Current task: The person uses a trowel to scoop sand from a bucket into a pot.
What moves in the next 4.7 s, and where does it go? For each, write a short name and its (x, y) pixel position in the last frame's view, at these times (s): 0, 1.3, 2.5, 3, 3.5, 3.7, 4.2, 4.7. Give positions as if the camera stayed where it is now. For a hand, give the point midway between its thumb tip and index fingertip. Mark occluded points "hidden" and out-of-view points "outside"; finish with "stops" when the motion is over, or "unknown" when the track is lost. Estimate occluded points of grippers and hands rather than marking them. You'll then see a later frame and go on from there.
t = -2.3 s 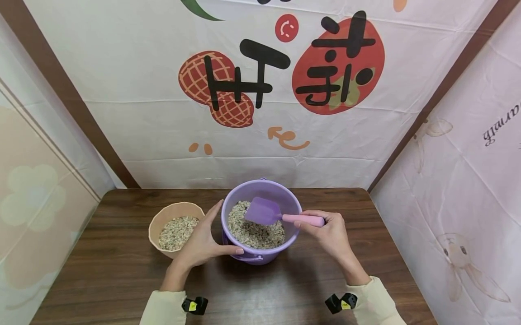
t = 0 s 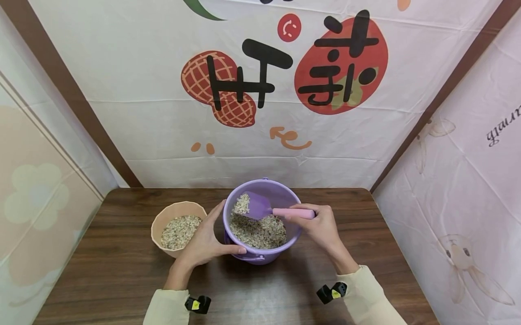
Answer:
purple trowel with pink handle: (269, 210) (278, 209) (254, 211) (219, 217) (203, 222) (201, 223) (204, 223) (207, 221)
left hand: (226, 222) (199, 221) (157, 232) (157, 232) unknown
right hand: (276, 213) (287, 213) (263, 214) (227, 217) (206, 221) (202, 221) (202, 224) (206, 222)

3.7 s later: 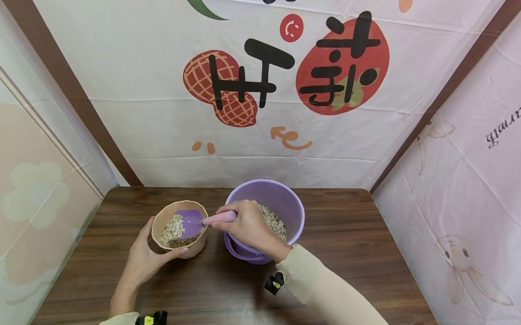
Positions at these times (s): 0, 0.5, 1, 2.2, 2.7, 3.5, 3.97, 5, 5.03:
purple trowel with pink handle: (202, 222) (204, 222) (208, 219) (237, 207) (266, 206) (285, 212) (286, 213) (281, 217) (280, 217)
right hand: (202, 220) (202, 223) (207, 221) (245, 209) (275, 210) (293, 216) (293, 217) (285, 216) (285, 217)

